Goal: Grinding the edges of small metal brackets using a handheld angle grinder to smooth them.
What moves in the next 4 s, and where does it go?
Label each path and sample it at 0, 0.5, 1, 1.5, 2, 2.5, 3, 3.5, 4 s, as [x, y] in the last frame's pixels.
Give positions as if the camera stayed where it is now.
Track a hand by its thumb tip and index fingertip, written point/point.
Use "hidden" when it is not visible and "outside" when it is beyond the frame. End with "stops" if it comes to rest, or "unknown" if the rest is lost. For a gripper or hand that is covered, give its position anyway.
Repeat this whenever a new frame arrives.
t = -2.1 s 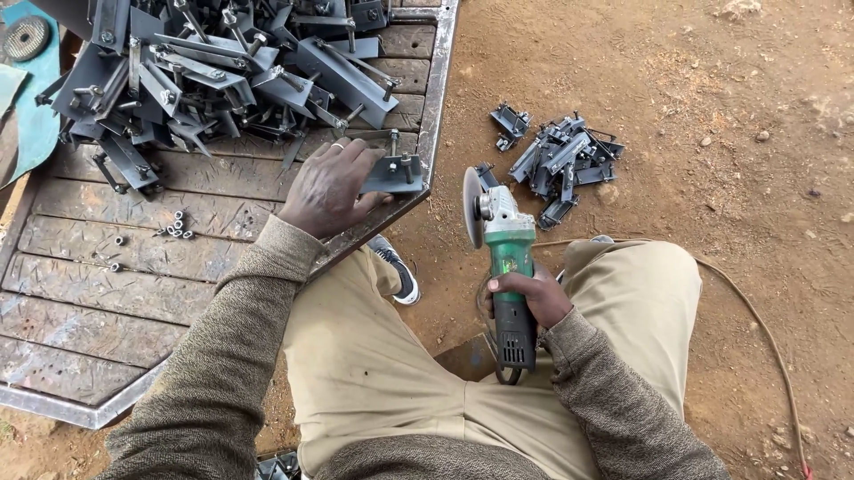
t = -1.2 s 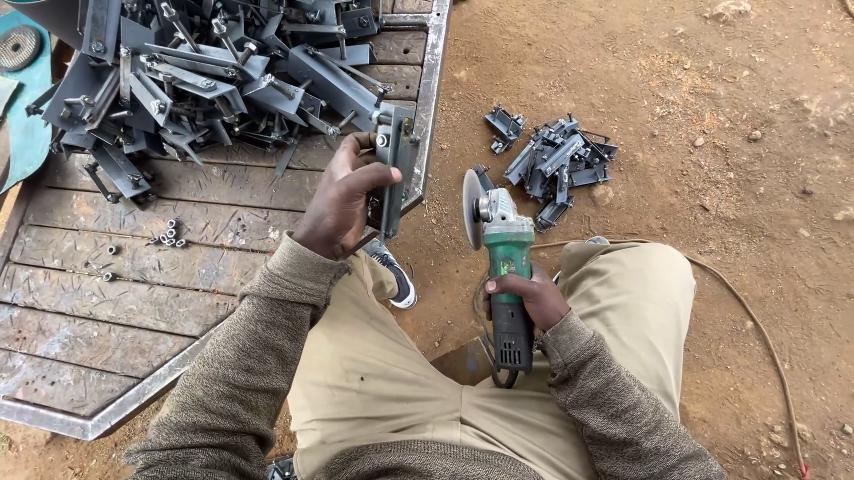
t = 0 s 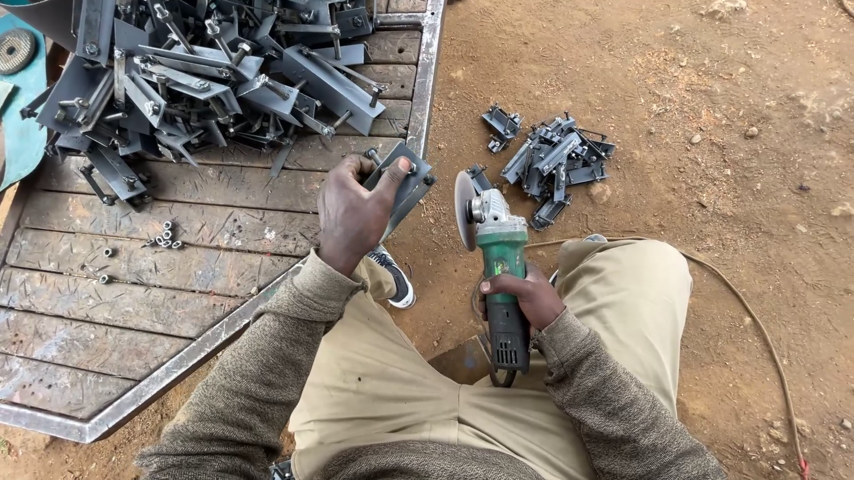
green and black angle grinder: [502, 264] [494, 271] [490, 277] [495, 273] [487, 279] stops
gray metal angle bracket with bolts: [396, 189] [402, 192] [397, 186] [393, 205] [394, 208] stops
left hand: [407, 161]/[384, 186] [409, 162]/[396, 191] [413, 160]/[392, 187] [417, 187]/[386, 212] [408, 184]/[385, 210] [411, 188]/[387, 214] stops
right hand: [478, 290]/[482, 283] [472, 295]/[475, 290] [469, 303]/[473, 293] [472, 301]/[474, 294] [467, 307]/[471, 296] stops

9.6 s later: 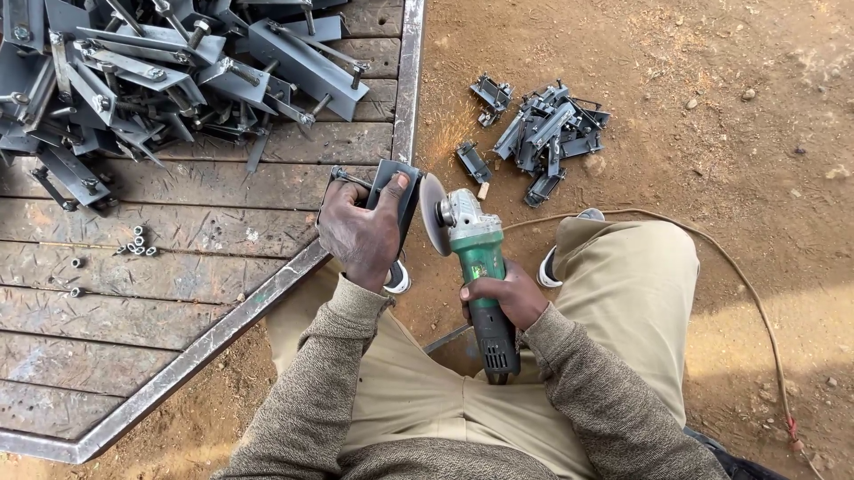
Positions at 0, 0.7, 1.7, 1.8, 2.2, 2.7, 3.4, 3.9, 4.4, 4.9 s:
gray metal angle bracket with bolts: [390, 201] [389, 202] [390, 203] [389, 200] [378, 169] [393, 167] [392, 159] [392, 158] [387, 157] [385, 158]
left hand: [402, 180]/[377, 206] [401, 178]/[376, 204] [404, 181]/[377, 208] [399, 181]/[373, 205] [406, 160]/[364, 160] [427, 169]/[388, 167] [425, 158]/[385, 160] [424, 159]/[383, 163] [417, 158]/[377, 162] [414, 157]/[375, 163]

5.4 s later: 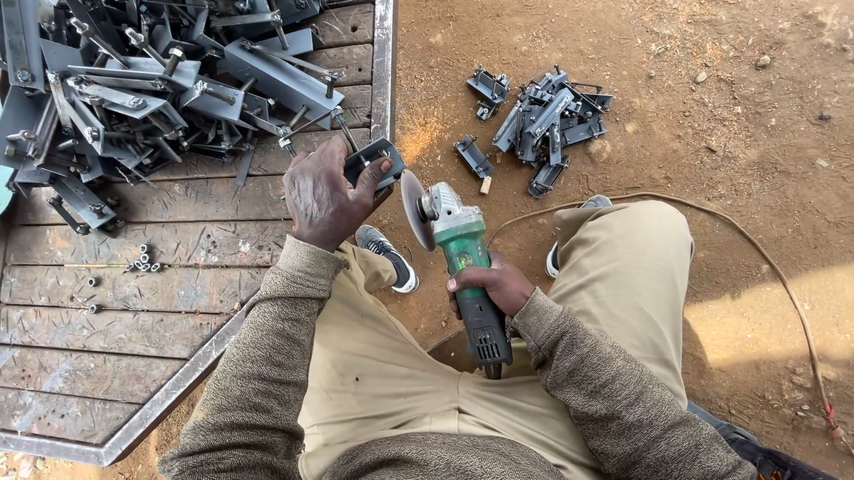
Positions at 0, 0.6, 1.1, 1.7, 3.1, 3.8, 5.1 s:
green and black angle grinder: [467, 256] [465, 251] [463, 263] [472, 260] [476, 249] [479, 244] [481, 240]
gray metal angle bracket with bolts: [359, 165] [359, 166] [356, 165] [351, 175] [353, 194] stops
left hand: [388, 163]/[350, 170] [390, 162]/[352, 169] [388, 161]/[350, 170] [391, 186]/[352, 180] [395, 222]/[374, 200] stops
right hand: [451, 292]/[449, 280] [445, 284]/[445, 275] [444, 295]/[444, 284] [455, 293]/[456, 284] [456, 276]/[459, 268] [457, 274]/[465, 263] [462, 272]/[472, 253]

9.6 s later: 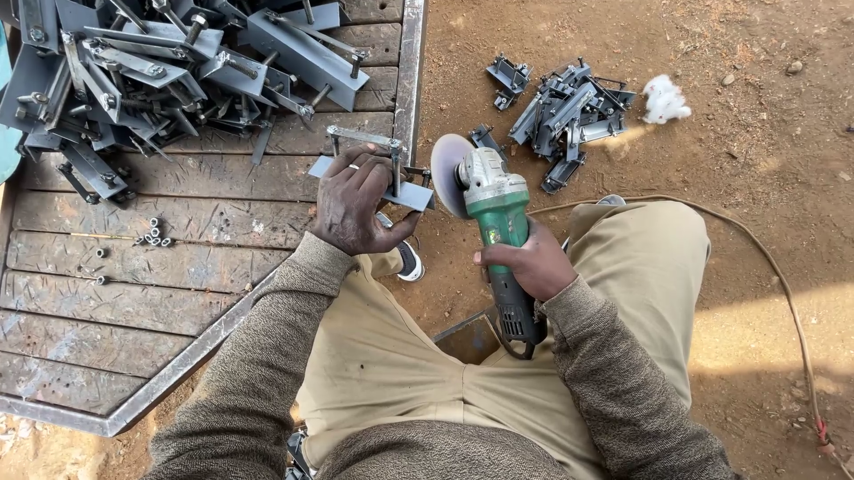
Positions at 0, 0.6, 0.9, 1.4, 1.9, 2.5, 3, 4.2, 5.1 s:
green and black angle grinder: [502, 228] [503, 232] [509, 228] [519, 233] [519, 231] [521, 233] [521, 233] [505, 238] [509, 233]
gray metal angle bracket with bolts: [375, 180] [374, 180] [376, 178] [374, 173] [355, 155] [339, 163] [353, 179] [362, 195] [357, 176]
left hand: [417, 207]/[399, 183] [416, 208]/[397, 183] [420, 209]/[400, 183] [419, 190]/[390, 175] [354, 126]/[354, 141] [334, 199]/[310, 160] [354, 206]/[365, 156] [342, 137]/[378, 141] [351, 127]/[357, 123]
right hand: [478, 263]/[487, 243] [481, 265]/[490, 250] [487, 257]/[498, 241] [498, 260]/[508, 247] [496, 261]/[506, 249] [500, 261]/[510, 247] [498, 262]/[508, 249] [484, 266]/[494, 254] [489, 261]/[501, 246]

